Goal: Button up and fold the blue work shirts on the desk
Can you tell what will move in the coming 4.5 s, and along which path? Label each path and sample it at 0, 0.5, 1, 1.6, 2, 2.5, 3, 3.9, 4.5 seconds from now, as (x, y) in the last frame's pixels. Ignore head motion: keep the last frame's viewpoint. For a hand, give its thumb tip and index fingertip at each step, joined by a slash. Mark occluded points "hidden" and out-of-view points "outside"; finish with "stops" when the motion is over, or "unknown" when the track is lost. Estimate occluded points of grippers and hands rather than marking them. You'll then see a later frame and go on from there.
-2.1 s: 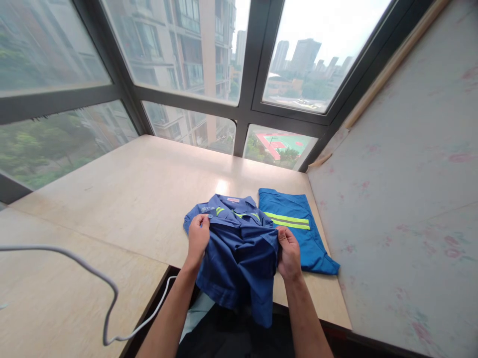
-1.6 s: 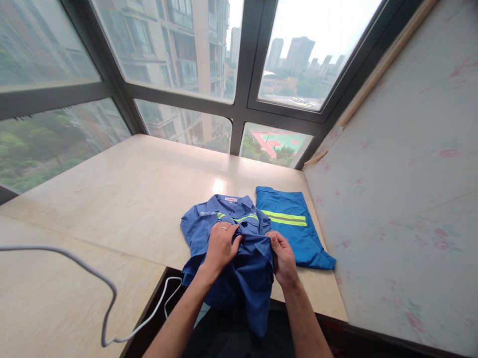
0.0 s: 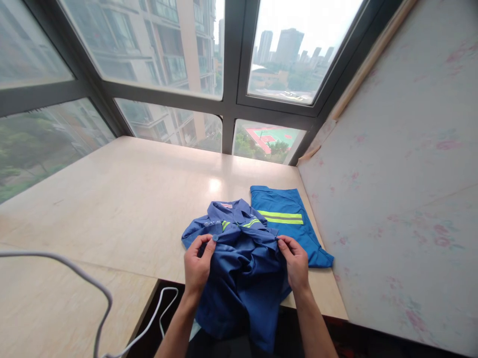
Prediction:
dark violet-blue work shirt with reflective stripes: (236, 261) (235, 260) (236, 255) (240, 247) (245, 251) (252, 256) (251, 260) (250, 261) (247, 261)
left hand: (213, 240)/(214, 240) (226, 243)/(230, 230) (232, 234)/(234, 227) (246, 233)/(242, 217) (245, 231)/(245, 218) (251, 236)/(254, 221) (256, 244)/(257, 226) (257, 241)/(265, 235) (255, 244)/(265, 248)
right hand: (279, 240)/(276, 239) (275, 243)/(273, 238) (240, 240)/(231, 232) (252, 226)/(248, 226) (256, 223)/(253, 224) (266, 236)/(254, 224) (262, 238)/(254, 238) (269, 239)/(264, 242) (270, 238)/(265, 238)

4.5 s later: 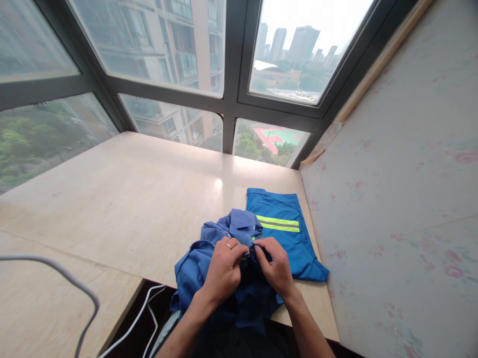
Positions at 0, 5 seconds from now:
dark violet-blue work shirt with reflective stripes: (230, 271) (123, 209)
left hand: (240, 253)/(251, 257) (186, 215)/(185, 206)

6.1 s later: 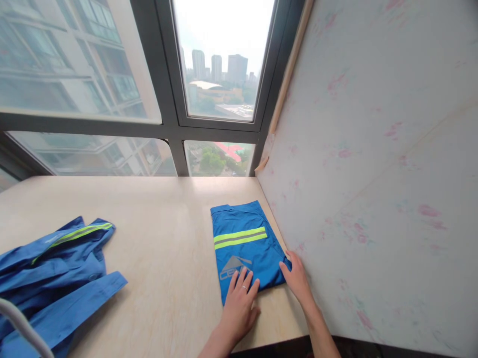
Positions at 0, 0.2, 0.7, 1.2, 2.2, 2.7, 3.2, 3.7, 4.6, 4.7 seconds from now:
bright blue work shirt with reflective stripes: (245, 248) (245, 249) (239, 255) (215, 262) (212, 264) (218, 247) (213, 264) (220, 249) (218, 256) (218, 259)
left hand: (256, 307)/(261, 281) (242, 294)/(254, 282) (228, 280)/(231, 276) (162, 297)/(161, 293) (206, 317)/(205, 301) unknown
right hand: (283, 261)/(284, 251) (278, 268)/(280, 256) (275, 268)/(274, 262) (261, 284)/(263, 268) (241, 242)/(240, 246) (190, 306)/(198, 321) (239, 306)/(234, 286) (241, 303)/(236, 292) (231, 295)/(229, 300) (229, 296)/(227, 300)

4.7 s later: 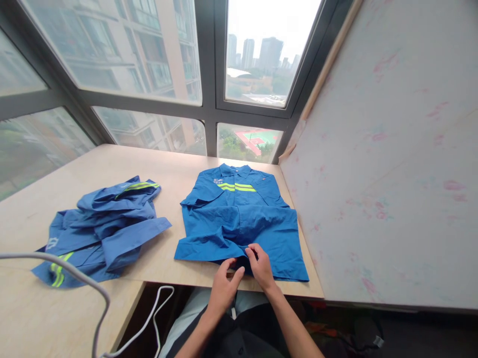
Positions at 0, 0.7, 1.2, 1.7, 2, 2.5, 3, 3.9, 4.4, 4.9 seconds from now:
bright blue work shirt with reflective stripes: (240, 221) (238, 221) (236, 220) (236, 222) (235, 223) (236, 225) (235, 224) (235, 227) (233, 233) (233, 234)
left hand: (241, 268)/(239, 261) (237, 256)/(233, 268) (230, 254)/(228, 258) (207, 251)/(201, 250) (238, 250)/(238, 237) (237, 248)/(239, 242) (235, 243)/(238, 245) (237, 239)/(241, 241) (210, 231)/(210, 233) (226, 231)/(226, 227)
right hand: (247, 248)/(245, 252) (245, 249)/(242, 252) (263, 239)/(258, 242) (279, 237)/(278, 239) (271, 240)/(271, 236) (245, 251)/(240, 244) (244, 248)/(241, 247) (249, 242)/(246, 246) (268, 238)/(264, 240) (254, 239)/(251, 235)

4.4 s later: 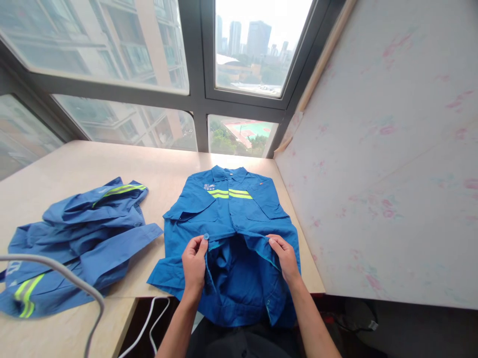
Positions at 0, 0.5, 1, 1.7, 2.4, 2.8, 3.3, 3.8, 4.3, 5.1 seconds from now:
bright blue work shirt with reflective stripes: (233, 237) (232, 238) (232, 238) (232, 240) (233, 244) (232, 246) (231, 247) (231, 252) (231, 251) (236, 253)
left hand: (207, 237)/(208, 239) (225, 237)/(226, 232) (231, 240)/(234, 240) (231, 240)/(236, 243) (232, 243)/(238, 246) (234, 243)/(235, 249) (234, 242)/(234, 249) (236, 244)/(233, 253) (236, 242)/(231, 231) (239, 238)/(244, 241)
right hand: (270, 239)/(265, 241) (256, 241)/(252, 237) (239, 239)/(234, 239) (239, 240)/(236, 241) (244, 241)/(242, 245) (243, 242)/(240, 244) (242, 246)/(236, 245) (246, 236)/(242, 235) (263, 240)/(261, 241) (245, 238)/(234, 234)

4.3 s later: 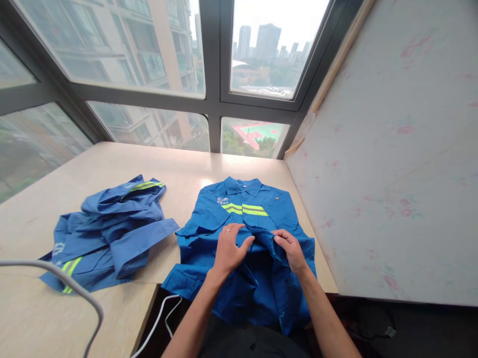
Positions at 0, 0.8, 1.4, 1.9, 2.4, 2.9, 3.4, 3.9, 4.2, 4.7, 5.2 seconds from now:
left hand: (250, 237)/(245, 227) (251, 234)/(256, 237) (252, 236)/(261, 236) (243, 230)/(248, 228) (246, 224)/(243, 221) (244, 233)/(245, 230) (245, 230)/(252, 228) (245, 231)/(249, 230) stops
right hand: (275, 236)/(273, 238) (258, 234)/(248, 229) (265, 234)/(261, 237) (276, 229)/(273, 230) (271, 236)/(257, 225) (253, 232)/(250, 232) (258, 227)/(254, 227) (258, 226)/(253, 223) (256, 228)/(249, 227) (252, 232)/(248, 229) (254, 230)/(248, 230)

